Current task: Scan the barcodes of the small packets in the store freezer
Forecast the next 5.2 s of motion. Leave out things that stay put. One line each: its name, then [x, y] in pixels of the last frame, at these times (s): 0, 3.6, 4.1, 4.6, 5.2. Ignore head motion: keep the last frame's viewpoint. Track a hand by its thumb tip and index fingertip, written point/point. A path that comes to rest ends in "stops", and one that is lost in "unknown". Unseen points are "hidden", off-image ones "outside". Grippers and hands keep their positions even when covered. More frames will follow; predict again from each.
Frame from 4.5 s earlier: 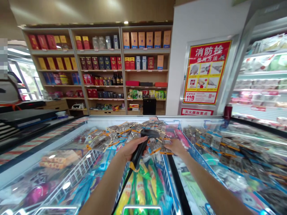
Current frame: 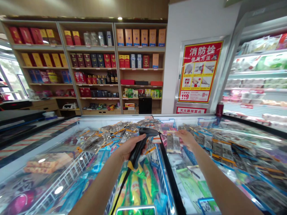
black and yellow barcode scanner: [139, 146] [120, 151] [107, 157] [127, 152] [147, 156]
small orange-edged snack packet: hidden hidden [148, 145] [161, 140] [177, 134]
left hand: [145, 136]/[146, 144] [128, 140]/[127, 148] [116, 144]/[116, 152] [135, 140]/[135, 148] [156, 147]/[154, 154]
right hand: [174, 133]/[176, 135] [212, 124]/[212, 126] [150, 141]/[153, 147] unknown

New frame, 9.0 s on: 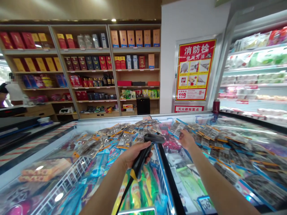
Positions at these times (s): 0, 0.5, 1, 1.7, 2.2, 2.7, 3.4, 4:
black and yellow barcode scanner: [143, 154] [144, 160] stops
small blue-edged snack packet: [178, 128] [176, 130] [175, 130] [175, 130] [175, 130] stops
left hand: [151, 142]/[151, 150] [153, 147]/[151, 155] stops

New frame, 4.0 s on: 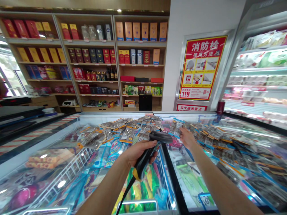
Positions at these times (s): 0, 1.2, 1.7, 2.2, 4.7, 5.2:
black and yellow barcode scanner: [148, 153] [121, 145] [110, 152] [131, 147] [147, 153] [148, 152]
small blue-edged snack packet: hidden hidden [144, 136] [168, 128] [176, 129] [178, 128]
left hand: [157, 142]/[156, 149] [128, 133]/[129, 140] [117, 138]/[118, 146] [138, 135]/[139, 142] [157, 141]/[156, 148] [158, 140]/[158, 149]
right hand: [179, 128]/[179, 128] [203, 124]/[206, 122] [146, 135]/[148, 135] [170, 128]/[170, 127] [178, 128]/[176, 126] [178, 129]/[178, 126]

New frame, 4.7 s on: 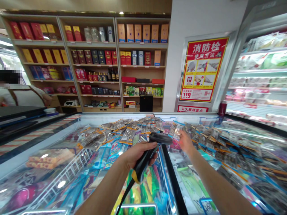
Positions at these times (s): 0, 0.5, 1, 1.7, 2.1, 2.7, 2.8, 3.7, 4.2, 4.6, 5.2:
left hand: [157, 143]/[156, 151] [158, 142]/[158, 152] [157, 144]/[157, 153] [160, 144]/[159, 154] [161, 146]/[160, 154] [159, 143]/[161, 154] [159, 142]/[161, 154] [160, 142]/[159, 150] stops
right hand: [179, 130]/[177, 128] [179, 131]/[179, 128] [179, 132]/[179, 129] [180, 131]/[181, 130] stops

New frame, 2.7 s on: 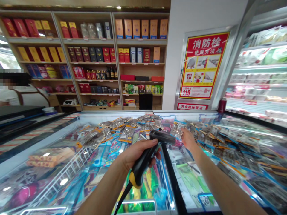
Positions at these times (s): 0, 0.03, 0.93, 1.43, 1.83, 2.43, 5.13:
black and yellow barcode scanner: [147, 155] [147, 155] [147, 154] [147, 155] [147, 156] [148, 156] [122, 148]
left hand: [157, 140]/[159, 152] [157, 140]/[159, 151] [159, 139]/[158, 148] [160, 142]/[158, 148] [160, 143]/[157, 150] [160, 142]/[157, 150] [130, 133]/[129, 141]
right hand: [180, 129]/[182, 129] [180, 129]/[182, 129] [180, 128]/[180, 127] [179, 128]/[181, 127] [180, 128]/[181, 127] [180, 128]/[181, 127] [162, 122]/[165, 123]

